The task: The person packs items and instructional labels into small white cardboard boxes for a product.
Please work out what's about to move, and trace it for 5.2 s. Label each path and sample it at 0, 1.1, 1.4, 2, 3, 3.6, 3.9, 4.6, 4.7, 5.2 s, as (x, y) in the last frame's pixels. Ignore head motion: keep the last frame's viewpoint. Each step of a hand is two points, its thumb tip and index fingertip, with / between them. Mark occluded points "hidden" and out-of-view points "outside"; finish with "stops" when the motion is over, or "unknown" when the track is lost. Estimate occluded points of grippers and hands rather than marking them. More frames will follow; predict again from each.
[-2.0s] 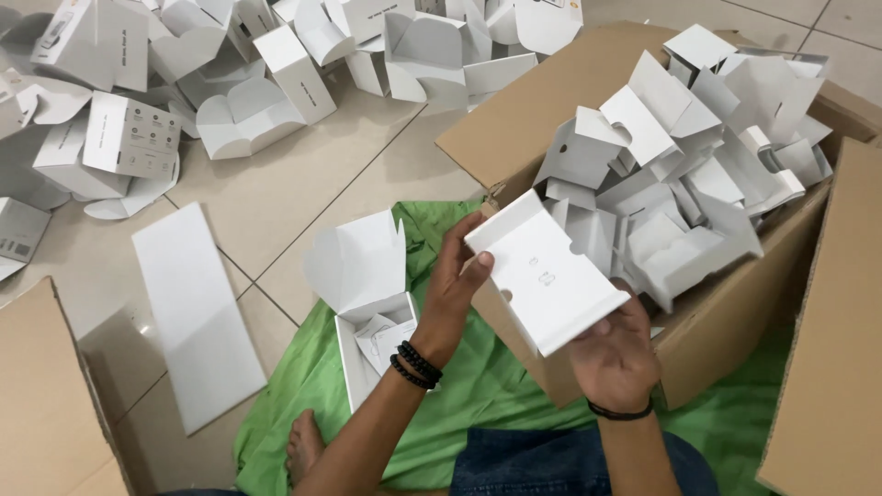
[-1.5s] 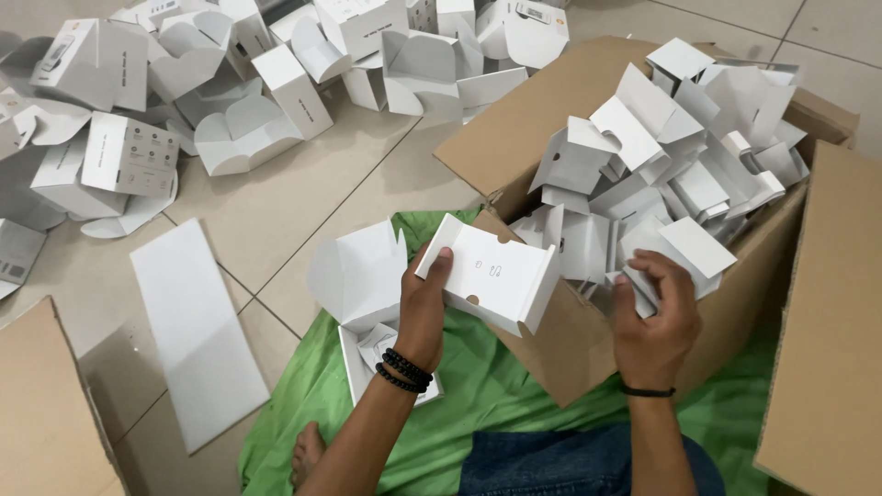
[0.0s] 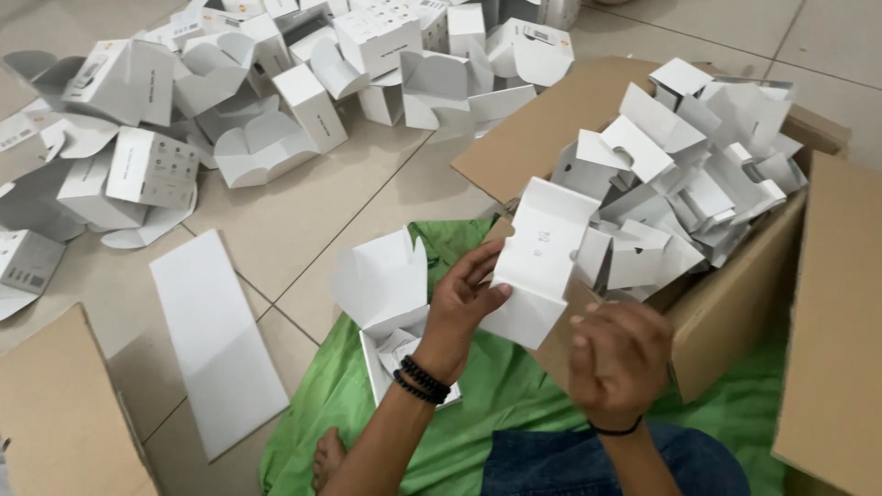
white cardboard insert with printed icons and round holes: (540, 252) (648, 232) (648, 232) (648, 232) (648, 232) (648, 232) (648, 232) (648, 232) (648, 232) (595, 256)
white folded cardboard insert with oval slot: hidden outside outside outside (376, 357) (380, 351) (382, 349) (378, 349) (377, 348) (378, 341)
left hand: (508, 288)/(501, 243) outside outside (841, 495)/(870, 464) (384, 364)/(372, 355) (398, 364)/(383, 365) (390, 367)/(373, 353) (396, 376)/(385, 349) (398, 377)/(388, 350) (410, 385)/(408, 362)
right hand: (577, 334)/(579, 326) outside outside outside (391, 347)/(372, 323) (419, 369)/(408, 350) (428, 378)/(407, 364) (421, 354)/(409, 343) (426, 338)/(418, 329) (592, 270)/(607, 250)

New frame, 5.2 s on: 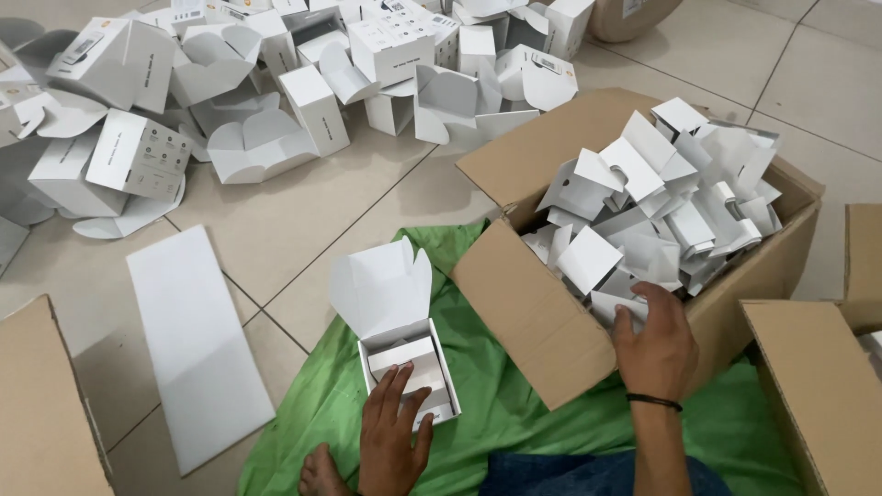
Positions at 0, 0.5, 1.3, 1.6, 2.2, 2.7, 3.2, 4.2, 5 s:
white cardboard insert with printed icons and round holes: (623, 293) (470, 303) (413, 361) (391, 366) (423, 358) (421, 372) (400, 377) (405, 378) (427, 385)
white folded cardboard insert with oval slot: (412, 375) (400, 395) (400, 395) (400, 395) (400, 395) (400, 395) (400, 395) hidden hidden
left hand: (426, 416)/(426, 391) (392, 392)/(375, 364) (411, 407)/(365, 354) (418, 412)/(365, 389) (394, 421)/(402, 404) (437, 424)/(430, 404) (437, 439)/(447, 422) (372, 392)/(354, 354) (399, 425)/(392, 367)
right hand: (622, 308)/(638, 289) (514, 346)/(506, 340) (461, 382)/(460, 374) (459, 363)/(464, 358) (469, 374)/(469, 334) (437, 387)/(444, 359) (440, 391)/(435, 364) (426, 412)/(417, 406) (468, 399)/(455, 335)

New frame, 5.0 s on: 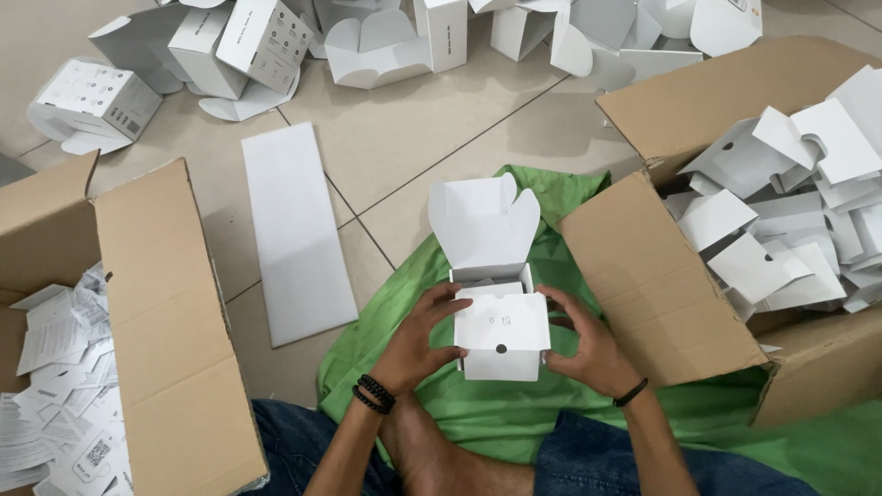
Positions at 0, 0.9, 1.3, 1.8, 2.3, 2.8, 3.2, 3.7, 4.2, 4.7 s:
left hand: (466, 359)/(471, 302) (464, 356)/(470, 302) (469, 361)/(468, 292) (462, 355)/(460, 285) (463, 355)/(454, 291) (493, 349)/(480, 291) (499, 338)/(488, 288) (524, 346)/(525, 279) (524, 343)/(522, 278) (522, 342)/(512, 281)
right hand: (540, 353)/(541, 286) (539, 355)/(537, 296) (543, 356)/(538, 295) (541, 355)/(537, 289) (538, 356)/(537, 286) (533, 359)/(525, 295) (531, 359)/(530, 284) (526, 359)/(541, 285) (522, 355)/(532, 288) (527, 351)/(532, 290)

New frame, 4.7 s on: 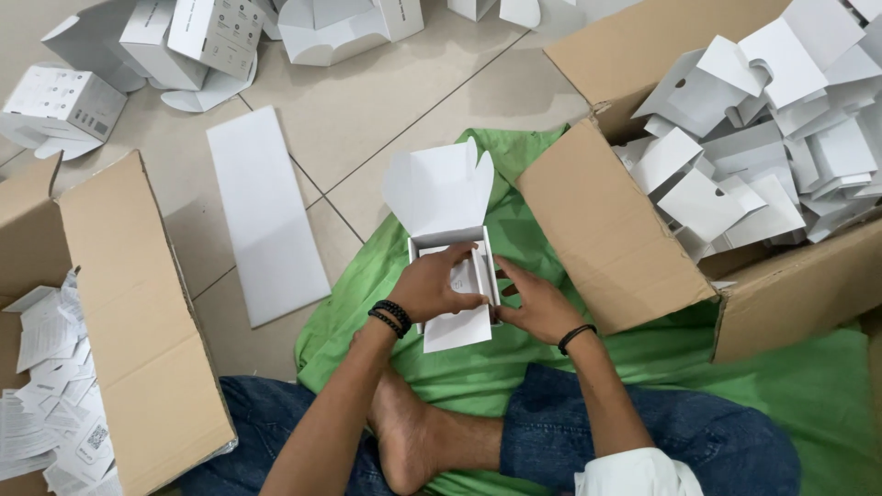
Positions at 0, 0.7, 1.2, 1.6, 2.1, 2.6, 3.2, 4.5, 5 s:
white cardboard insert with printed icons and round holes: (464, 289) (471, 293) (457, 291) (455, 285) (453, 281) (450, 276) (450, 278) (461, 255) (451, 261)
left hand: (485, 305)/(474, 246) (475, 311)/(476, 266) (433, 294)/(429, 265) (433, 312)/(421, 268) (450, 327)/(421, 267) (426, 319)/(420, 270) (417, 298)/(420, 295) (436, 267)/(437, 228) (429, 299)/(418, 267)
right hand: (496, 315)/(498, 254) (498, 329)/(499, 258) (486, 334)/(486, 253) (482, 330)/(472, 292) (479, 326)/(472, 295) (479, 305)/(467, 289) (476, 322)/(461, 301) (473, 305)/(468, 276) (465, 298)/(479, 273)

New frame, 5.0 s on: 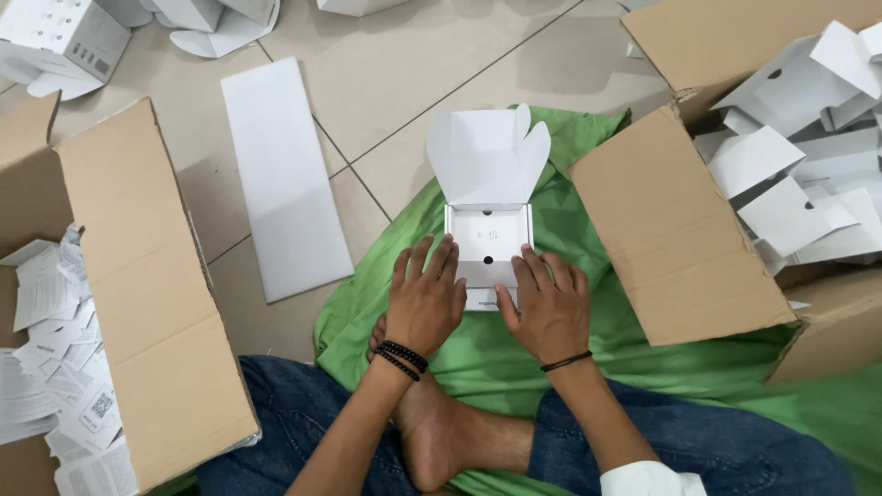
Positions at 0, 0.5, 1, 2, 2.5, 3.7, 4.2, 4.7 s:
small white product box with flip lid: (488, 252) (490, 254) (489, 246) (481, 258) (495, 259) (433, 366) outside outside
left hand: (460, 283)/(451, 248) (464, 255)/(459, 237) (439, 108)/(455, 120) (442, 217)/(451, 185) (458, 272)/(451, 215) (430, 303)/(417, 262) outside (344, 203)/(341, 173)
right hand: (501, 285)/(519, 260) (504, 288)/(519, 245) (517, 282)/(538, 234) (525, 261)/(539, 226) (554, 264)/(553, 231) (547, 330)/(562, 286) unknown

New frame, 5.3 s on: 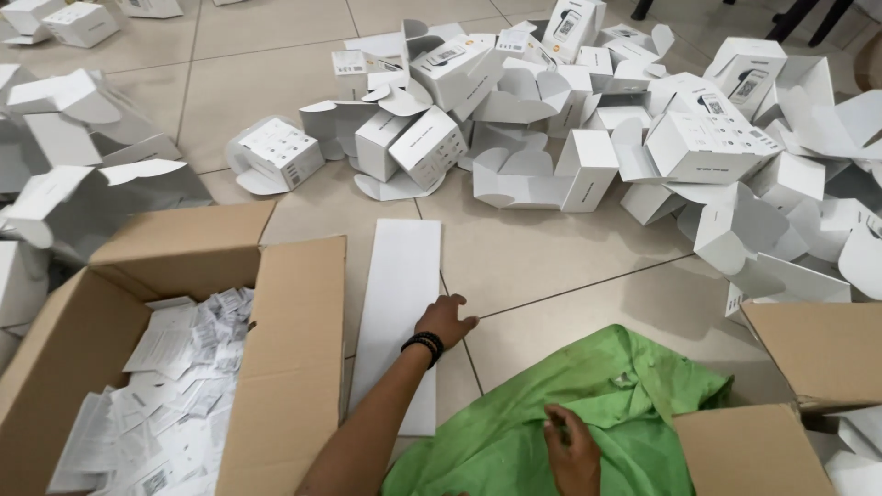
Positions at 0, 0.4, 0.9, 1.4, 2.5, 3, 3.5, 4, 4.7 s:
small white product box with flip lid: (580, 172) (580, 172) (595, 263) outside (600, 490) stops
white instruction leaflet with QR code: (235, 479) (235, 479) (235, 479) (235, 479) (235, 479) (235, 479) outside (179, 451) (231, 424)
left hand: (479, 322)/(464, 304) (534, 239)/(529, 224) (565, 252)/(600, 229) (547, 391)/(560, 404) (332, 412)/(337, 396) outside/(223, 473) outside/(242, 494) (206, 447)/(213, 423) (257, 474)/(247, 439)
right hand: (546, 425)/(550, 410) (542, 409)/(549, 392) (546, 407)/(549, 389) outside/(643, 485) (465, 477)/(467, 438) (222, 483)/(204, 475) (216, 484)/(209, 470) (188, 461)/(192, 407) (248, 409)/(265, 396)

